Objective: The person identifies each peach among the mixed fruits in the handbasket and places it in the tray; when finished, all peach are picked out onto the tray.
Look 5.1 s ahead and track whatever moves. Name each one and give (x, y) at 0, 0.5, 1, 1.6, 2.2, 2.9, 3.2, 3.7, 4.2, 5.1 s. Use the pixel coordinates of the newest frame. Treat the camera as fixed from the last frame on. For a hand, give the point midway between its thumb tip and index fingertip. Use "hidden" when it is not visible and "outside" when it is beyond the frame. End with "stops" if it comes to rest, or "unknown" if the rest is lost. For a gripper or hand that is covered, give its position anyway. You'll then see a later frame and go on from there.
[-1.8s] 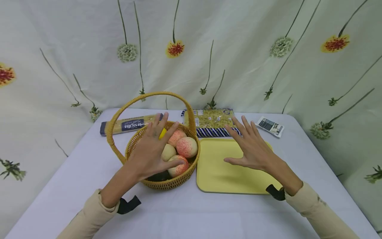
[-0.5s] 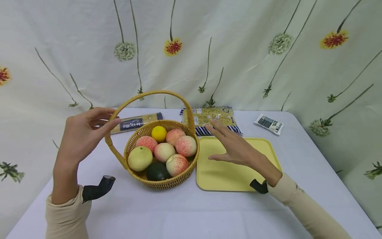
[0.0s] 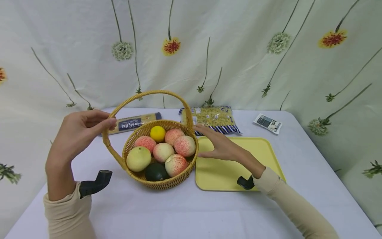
pink and cream peach: (184, 146) (184, 146) (184, 146) (184, 147) (184, 147) (181, 144) (182, 142) (195, 138) (204, 138) (209, 140)
right hand: (188, 141) (181, 141) (175, 145) (173, 147) (173, 148) (170, 143) (170, 140) (185, 136) (195, 136) (200, 138)

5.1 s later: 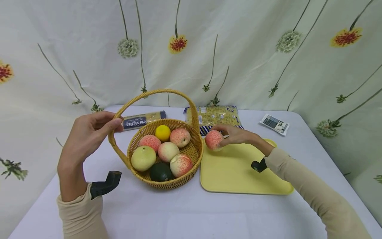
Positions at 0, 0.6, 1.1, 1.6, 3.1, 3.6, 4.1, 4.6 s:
right hand: (206, 138) (207, 140) (207, 142) (207, 141) (196, 139) (183, 148) (173, 157) (170, 163)

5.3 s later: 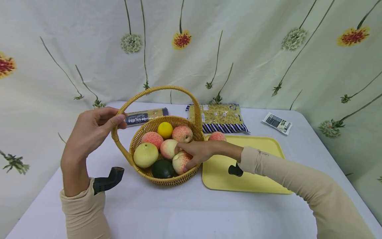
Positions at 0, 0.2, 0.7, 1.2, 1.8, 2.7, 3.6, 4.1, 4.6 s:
pink and cream peach: (183, 163) (183, 163) (185, 160) (187, 154) (188, 151) (189, 148) (197, 142) (205, 139) (215, 136)
right hand: (172, 162) (173, 161) (174, 158) (177, 153) (176, 150) (177, 147) (187, 142) (196, 139) (207, 136)

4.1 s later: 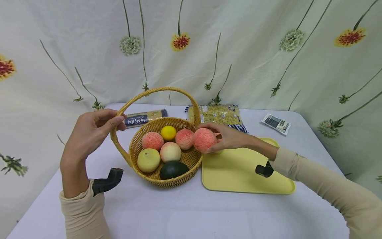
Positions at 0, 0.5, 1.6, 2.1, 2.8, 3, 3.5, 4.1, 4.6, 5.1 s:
pink and cream peach: (204, 140) (214, 137) (235, 132) (238, 136) (240, 141) (240, 143) stops
right hand: (195, 139) (205, 136) (226, 130) (229, 133) (231, 140) (231, 141) (230, 142) (229, 142) (229, 142) (230, 127)

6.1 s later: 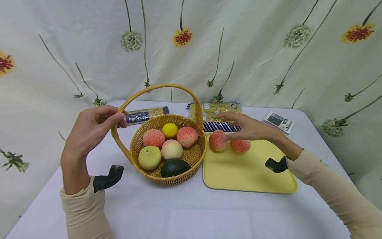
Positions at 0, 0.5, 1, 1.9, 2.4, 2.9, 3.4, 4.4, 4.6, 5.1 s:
right hand: (211, 127) (193, 129) (177, 134) (156, 144) (155, 148) (157, 149) (157, 150) (157, 149) (159, 146) (160, 144)

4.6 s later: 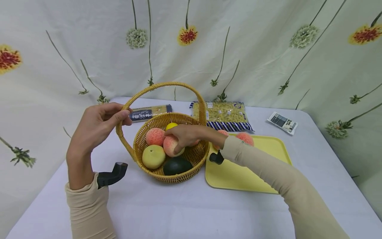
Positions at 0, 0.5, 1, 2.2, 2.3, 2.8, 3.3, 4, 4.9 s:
pink and cream peach: (174, 146) (174, 146) (173, 146) (178, 142) (182, 141) (196, 140) (206, 141) (224, 138) (246, 136)
right hand: (162, 144) (163, 142) (161, 141) (169, 140) (172, 138) (187, 137) (197, 139) (215, 135) (237, 132)

